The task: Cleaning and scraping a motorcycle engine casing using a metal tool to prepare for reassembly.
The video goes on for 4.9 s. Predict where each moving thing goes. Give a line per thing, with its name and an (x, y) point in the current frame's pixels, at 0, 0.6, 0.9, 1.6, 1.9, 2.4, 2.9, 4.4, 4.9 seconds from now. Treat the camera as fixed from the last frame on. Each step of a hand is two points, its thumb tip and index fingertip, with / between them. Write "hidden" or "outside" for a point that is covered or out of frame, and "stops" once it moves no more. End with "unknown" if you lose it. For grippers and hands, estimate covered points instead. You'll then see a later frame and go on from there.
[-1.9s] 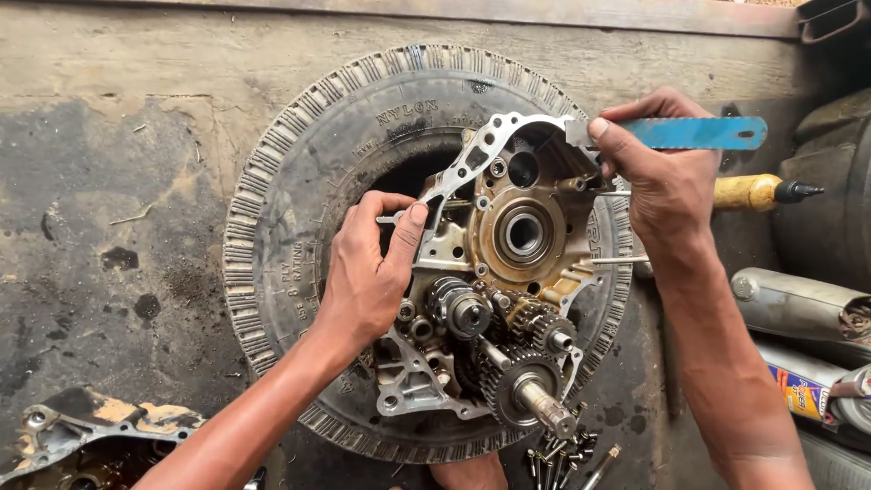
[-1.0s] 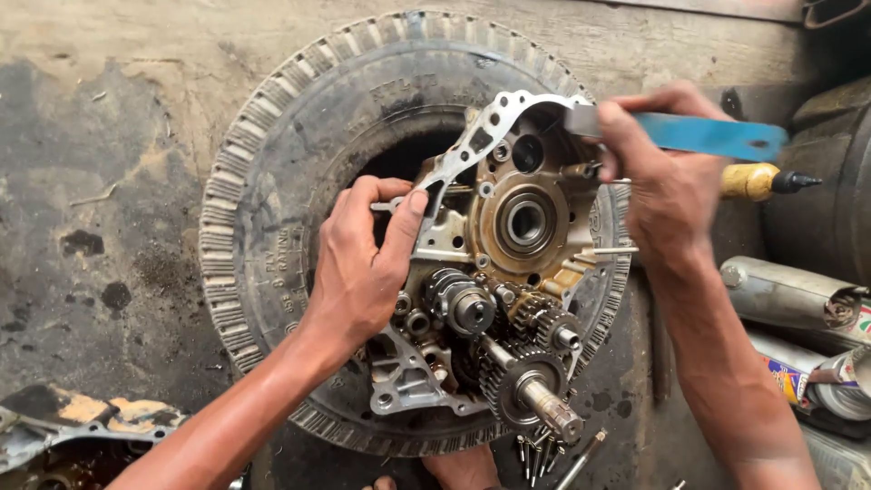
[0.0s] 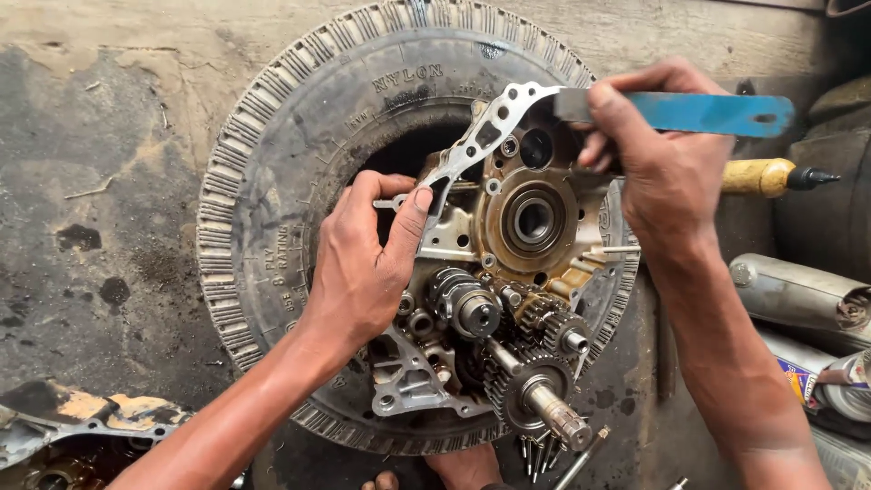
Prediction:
blue hacksaw blade scraper: (676, 112) (668, 103) (659, 98) (646, 109) (652, 102) (634, 107) (635, 114) (605, 106) (627, 84)
left hand: (421, 195)/(406, 193) (411, 193)/(395, 188) (410, 190)/(390, 183) (414, 193)/(391, 188) (413, 192)/(391, 191) (412, 190)/(389, 189) (413, 191)/(390, 193) (405, 186)/(387, 205) (398, 182)/(385, 200)
right hand: (600, 93)/(609, 95) (580, 91)/(591, 92) (578, 88)/(591, 89) (571, 97)/(578, 90) (575, 93)/(584, 86) (564, 93)/(574, 89) (556, 97)/(565, 95) (534, 105)/(541, 98) (540, 91)/(550, 86)

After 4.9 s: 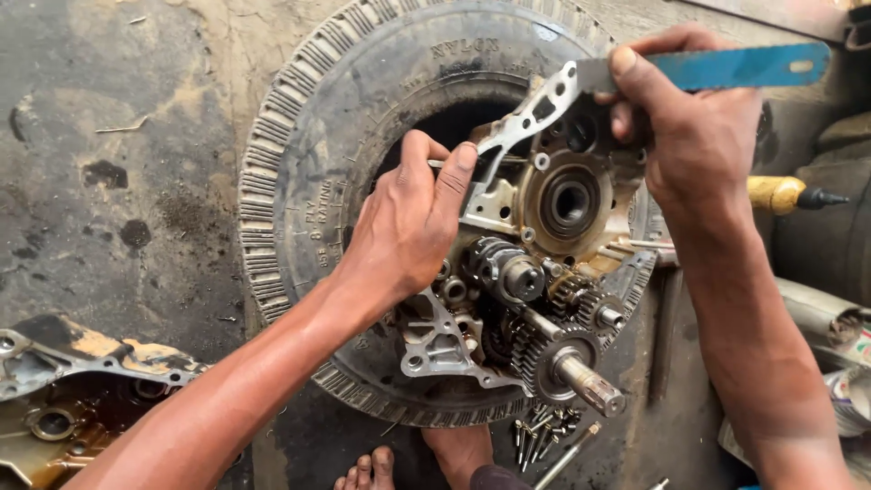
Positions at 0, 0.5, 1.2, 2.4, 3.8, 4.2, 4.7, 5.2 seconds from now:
blue hacksaw blade scraper: (704, 69) (697, 75) (639, 93) (645, 106) (623, 130) (624, 128) (643, 114) (640, 106)
left hand: (463, 147)/(438, 168) (462, 147)/(435, 167) (441, 139)/(435, 162) (438, 136)/(443, 168) (442, 140)/(442, 162) stops
right hand: (612, 69)/(620, 65) (610, 68)/(623, 66) (553, 99)/(560, 93) (544, 118)/(547, 121) (543, 131)/(543, 121) (545, 115)/(548, 113) (552, 118)/(554, 111) (545, 115)/(544, 111)

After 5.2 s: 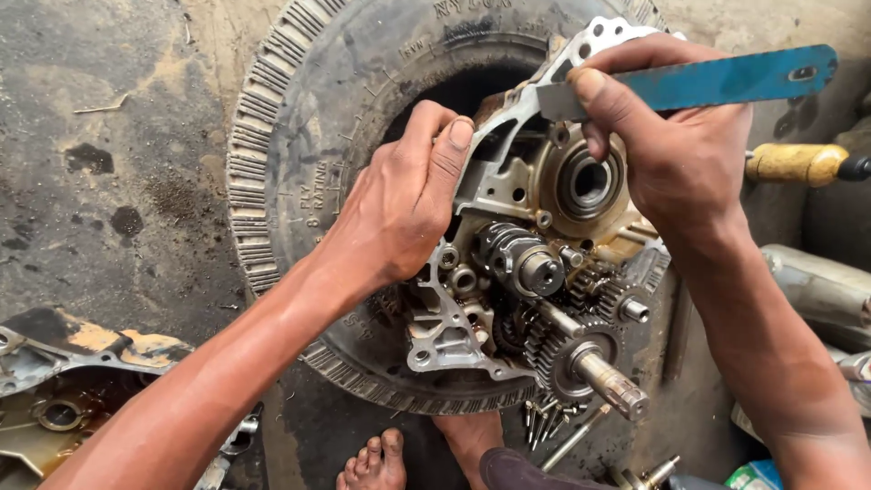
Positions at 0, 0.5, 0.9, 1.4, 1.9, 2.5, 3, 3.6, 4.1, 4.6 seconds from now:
blue hacksaw blade scraper: (685, 86) (685, 97) (693, 79) (669, 79) (611, 111) (594, 90) (570, 133) (573, 124) (564, 120) (567, 114)
engine casing half with gears: (547, 225) (545, 222) (546, 220) (545, 221) (524, 222) (521, 223) (512, 224) (507, 225) stops
left hand: (458, 121)/(454, 140) (456, 120)/(450, 143) (455, 119)/(452, 144) (428, 127)/(457, 148) (407, 131)/(463, 148) (408, 136)/(458, 158) (405, 134)/(450, 163) (402, 141)/(451, 164) stops
right hand: (574, 94)/(572, 89) (581, 83)/(575, 85) (578, 86)/(578, 83) (558, 90)/(558, 86) (501, 126)/(502, 118) (482, 134)/(485, 127) (472, 141)/(473, 128) (482, 129)/(483, 122) (470, 132)/(470, 120) (476, 132)/(478, 122)

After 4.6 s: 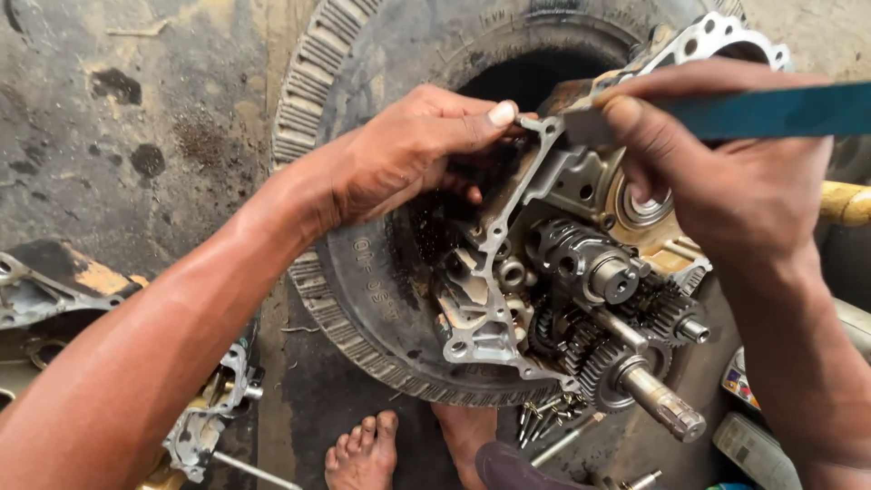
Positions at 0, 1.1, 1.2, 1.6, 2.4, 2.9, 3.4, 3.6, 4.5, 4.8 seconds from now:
blue hacksaw blade scraper: (728, 116) (694, 153) (712, 120) (692, 156) (690, 147) (657, 144) (679, 131) (697, 84) (717, 152) (733, 118)
engine casing half with gears: (599, 223) (596, 223) (597, 225) (598, 222) (587, 225) (581, 228) (584, 225) (586, 219) (591, 228) (587, 229)
left hand: (509, 115)/(540, 143) (509, 115)/(540, 146) (510, 117)/(540, 148) (509, 113)/(539, 146) (501, 115)/(533, 153) (500, 117)/(530, 154) (500, 112)/(531, 154) (503, 107)/(533, 149) (499, 117)/(529, 157) (499, 115)/(524, 154)
right hand: (608, 118)/(605, 107) (597, 134)/(594, 122) (604, 127)/(601, 114) (593, 148)/(588, 132) (592, 142)/(592, 125) (559, 164)/(551, 146) (578, 148)/(565, 134) (592, 139)/(574, 129) (621, 146)/(624, 131) (643, 120)/(645, 108)

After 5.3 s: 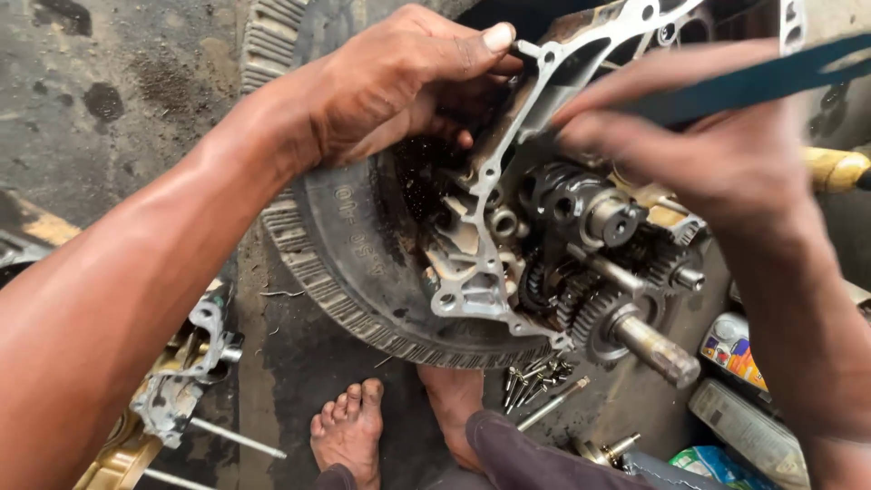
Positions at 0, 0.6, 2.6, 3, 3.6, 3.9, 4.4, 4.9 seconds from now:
blue hacksaw blade scraper: (708, 95) (641, 116) (533, 368) (521, 434) (576, 471) (579, 443) (569, 417) (554, 463)
engine casing half with gears: (597, 167) (586, 189) hidden (624, 166) (632, 158) (639, 129) (639, 136) (629, 148)
right hand: (609, 95)/(606, 83) (525, 153)/(530, 120) (490, 337)/(479, 334) (492, 375)/(478, 375) (537, 401)/(545, 390) (532, 381)/(538, 373) (513, 370)/(514, 350) (509, 393)/(514, 387)

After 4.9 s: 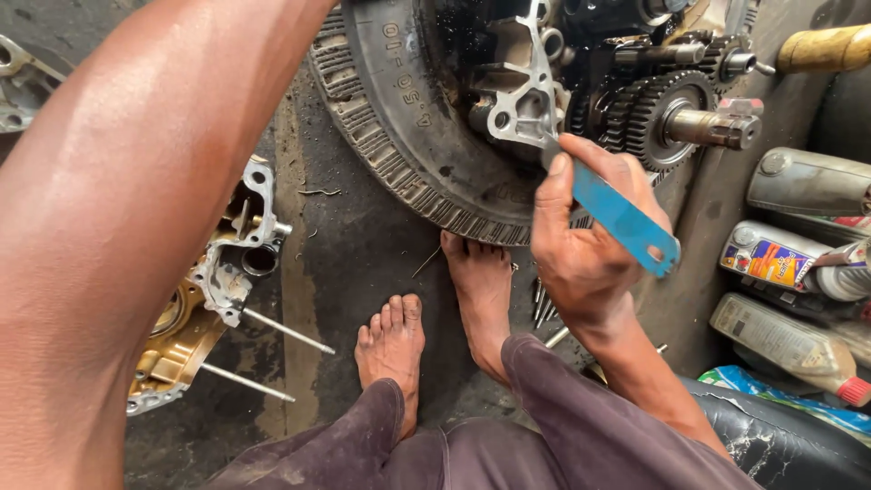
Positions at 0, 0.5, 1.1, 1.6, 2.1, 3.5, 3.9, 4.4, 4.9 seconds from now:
blue hacksaw blade scraper: (610, 208) (616, 207) (588, 222) (566, 195) (602, 238) (656, 213) (708, 228) (701, 238) (695, 238)
engine casing half with gears: (621, 37) (618, 31) (627, 25) (615, 40) (614, 55) (579, 82) (596, 75) (610, 75) (595, 81)
right hand: (560, 157)/(565, 146) (562, 163)/(567, 142) (572, 168)/(585, 143) (560, 154)/(562, 119) (595, 191)/(596, 166) (601, 195)/(605, 192) (653, 206)/(670, 187) (656, 198)/(673, 195) (655, 198)/(662, 193)

